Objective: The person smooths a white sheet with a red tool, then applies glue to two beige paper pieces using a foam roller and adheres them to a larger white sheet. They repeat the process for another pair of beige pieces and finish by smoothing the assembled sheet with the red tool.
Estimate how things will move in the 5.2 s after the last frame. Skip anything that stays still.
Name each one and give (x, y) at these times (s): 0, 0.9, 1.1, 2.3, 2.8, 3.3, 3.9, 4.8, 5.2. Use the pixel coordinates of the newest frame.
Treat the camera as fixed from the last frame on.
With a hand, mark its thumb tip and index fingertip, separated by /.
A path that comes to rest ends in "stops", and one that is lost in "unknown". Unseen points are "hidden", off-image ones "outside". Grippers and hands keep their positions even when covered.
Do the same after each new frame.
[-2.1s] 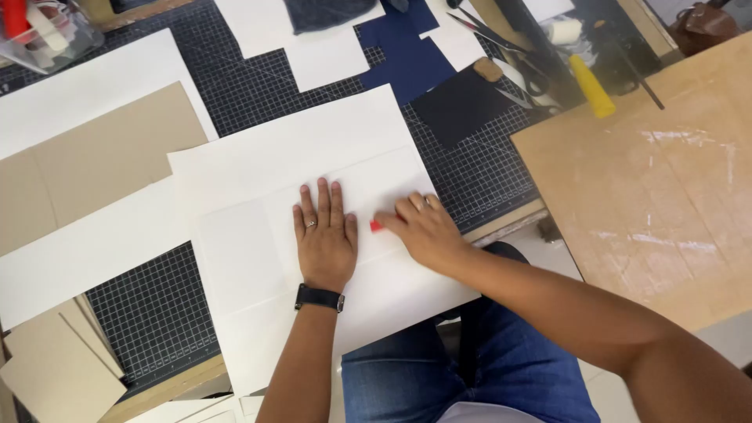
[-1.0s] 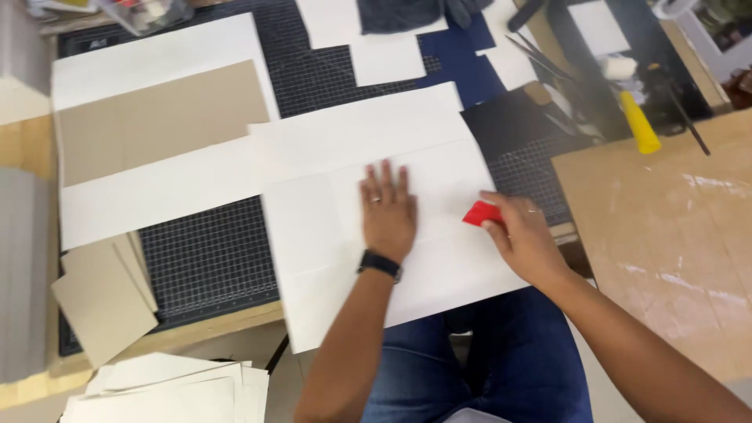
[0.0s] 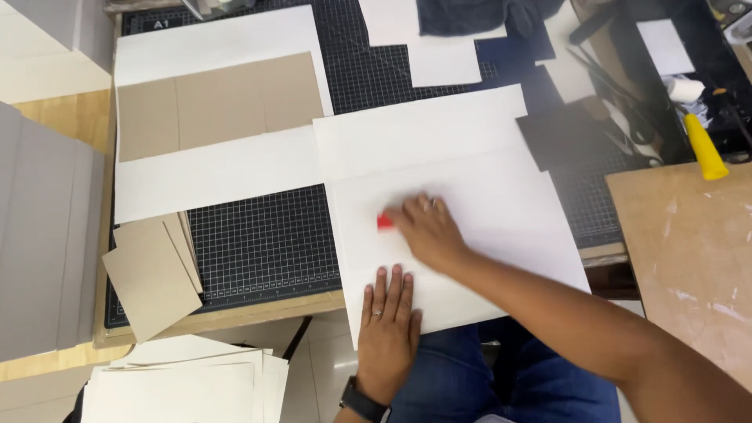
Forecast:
red plastic squeegee: (387, 220) (361, 239) (369, 245) (407, 198) (409, 232) (423, 259) (388, 160) (559, 238) (609, 274)
large creased white sheet: (447, 211) (446, 210) (447, 209) (443, 205) (441, 206) (446, 205) (443, 205) (455, 222) (465, 231)
left hand: (419, 311)/(410, 274) (409, 320)/(407, 282) (410, 319)/(407, 281) (410, 319)/(409, 281) (407, 320)/(409, 281) (410, 321)/(412, 282) (403, 319)/(407, 280) (369, 275)/(351, 252) (371, 327)/(344, 318)
right hand: (414, 225)/(387, 212) (396, 243)/(364, 228) (395, 252)/(367, 239) (438, 203)/(412, 190) (439, 231)/(414, 224) (434, 257)/(424, 252) (403, 166)/(394, 152) (541, 244)/(564, 216) (584, 271)/(600, 284)

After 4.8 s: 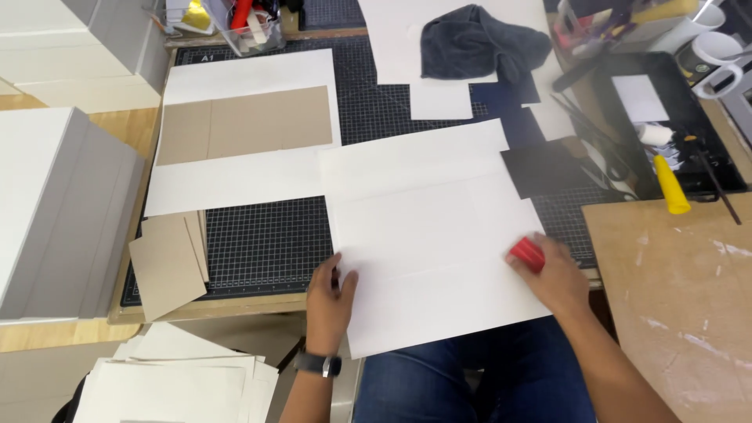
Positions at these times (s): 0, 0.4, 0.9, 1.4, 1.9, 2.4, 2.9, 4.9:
red plastic squeegee: (528, 253) (574, 289) (566, 318) (521, 323) (478, 313) (472, 326) (468, 330) hidden
large creased white sheet: (432, 233) (440, 241) (422, 278) (375, 224) (249, 142) (245, 141) (240, 134) (247, 137)
white sheet with beige square: (159, 402) (159, 402) (159, 402) (159, 402) (159, 402) (159, 402) (159, 402) outside
left hand: (352, 275)/(338, 255) (350, 323)/(328, 315) (335, 342)/(340, 333) (280, 242)/(284, 229) (141, 143)/(84, 125) (255, 220)/(240, 190) (227, 207)/(227, 199) (232, 409)/(210, 388)
right hand: (509, 257)/(534, 235) (552, 285)/(567, 298) (538, 309)/(560, 310) (496, 336)/(500, 309) (451, 327)/(453, 305) (448, 342)/(450, 323) (443, 343)/(446, 324) unknown

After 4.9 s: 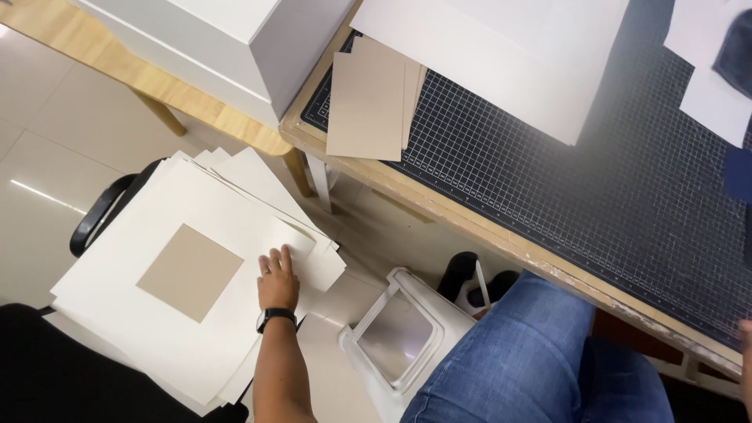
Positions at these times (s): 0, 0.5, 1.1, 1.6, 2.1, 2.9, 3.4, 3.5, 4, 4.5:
white sheet with beige square: (190, 273) (176, 255) (697, 226) (685, 243) (692, 242) (669, 226) (666, 224) (666, 223) (660, 223) (656, 214)
beige cardboard rectangle: (365, 106) (365, 106) (365, 106) (365, 106) (365, 106) (376, 94) (380, 97) (373, 95) (366, 104) (366, 106)
left hand: (295, 278)/(284, 247) (195, 309)/(172, 298) outside outside (728, 387)/outside (430, 147)/(361, 78) (418, 159)/(366, 61) (409, 153)/(364, 58) (405, 162)/(346, 63) (410, 156)/(344, 71)

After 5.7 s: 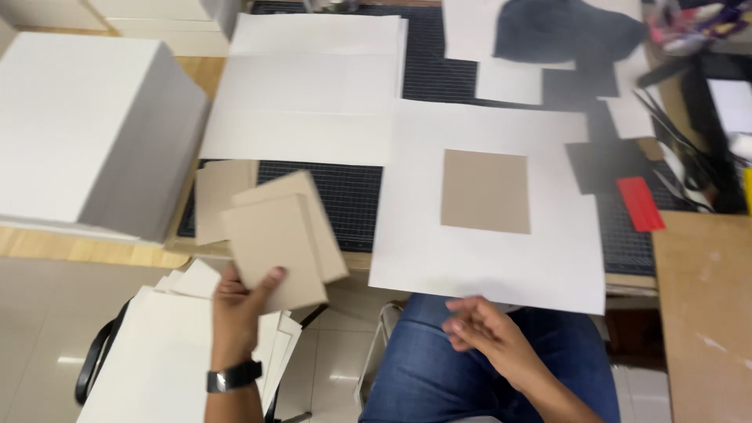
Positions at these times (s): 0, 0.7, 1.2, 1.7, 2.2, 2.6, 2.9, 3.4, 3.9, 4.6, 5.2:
beige cardboard rectangle: (274, 254) (749, 311) outside outside outside outside stops
beige cardboard rectangle: (308, 221) outside outside outside outside outside stops
foam roller with yellow handle: (746, 174) (746, 174) (746, 174) (746, 174) (746, 174) (746, 174) outside outside outside outside outside
left hand: (279, 272)/(263, 248) (729, 300)/(723, 273) (750, 293)/outside outside outside (751, 290)/outside (730, 245)/(734, 243) outside (751, 234)/outside (744, 227)/outside (731, 224)/outside
right hand: (456, 326)/(448, 309) outside outside outside outside outside (740, 201)/outside outside outside outside outside

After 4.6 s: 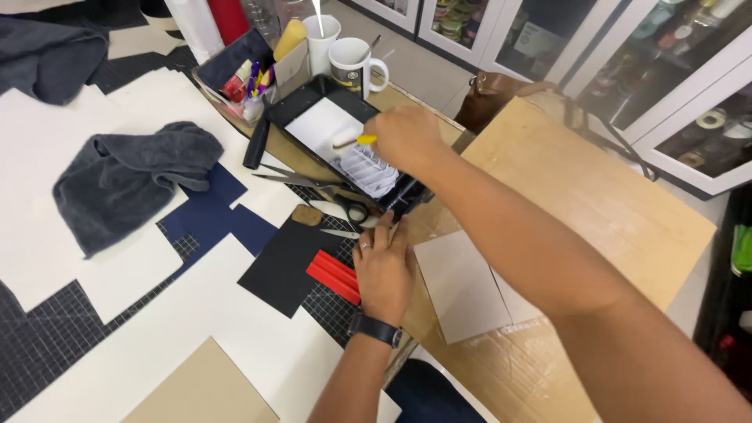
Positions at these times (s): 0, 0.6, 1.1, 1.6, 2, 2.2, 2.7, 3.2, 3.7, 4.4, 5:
foam roller with yellow handle: (365, 140) (393, 159) (537, 260) (514, 272) (540, 330) (528, 281) (559, 303) (580, 300) (600, 319) (570, 249) (561, 315)
left hand: (408, 244)/(406, 214) (400, 246)/(405, 215) (448, 347)/(442, 316) (457, 375)/(445, 320) (440, 358)/(424, 297) (442, 360)/(424, 299) (444, 361)/(425, 299) (446, 358)/(425, 300) stops
right hand: (377, 141)/(380, 135) (406, 165)/(402, 162) (557, 281)/(543, 256) (529, 295)/(524, 274) (564, 347)/(551, 328) (552, 306)/(539, 292) (603, 331)/(576, 315) (633, 326)/(597, 310) (655, 339)/(617, 329) (595, 260)/(578, 248) (581, 348)/(572, 323)

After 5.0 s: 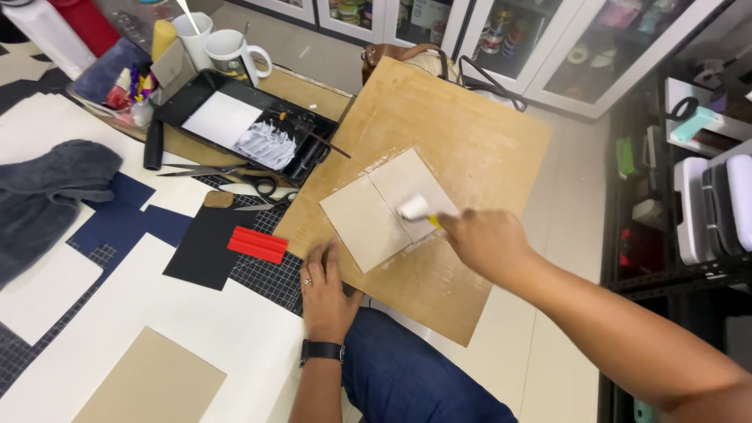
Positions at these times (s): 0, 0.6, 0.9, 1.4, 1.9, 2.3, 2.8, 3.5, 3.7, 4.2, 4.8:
foam roller with yellow handle: (432, 219) (435, 243) (383, 194) (387, 225) (384, 249) (362, 234) (362, 256) (369, 258) (344, 221) (379, 230) (434, 254)
left hand: (363, 287)/(335, 242) (362, 286)/(332, 242) (363, 291)/(331, 243) (361, 288)/(330, 244) (360, 291)/(328, 242) (361, 291)/(321, 240) stops
right hand: (451, 238)/(443, 223) (452, 259)/(448, 248) (400, 210)/(398, 205) (403, 242)/(400, 235) (404, 268)/(403, 261) (379, 252)/(382, 246) (383, 273)/(377, 263) (383, 270)/(384, 263) (360, 239)/(356, 228) (393, 248)/(389, 235) (453, 271)/(449, 254)

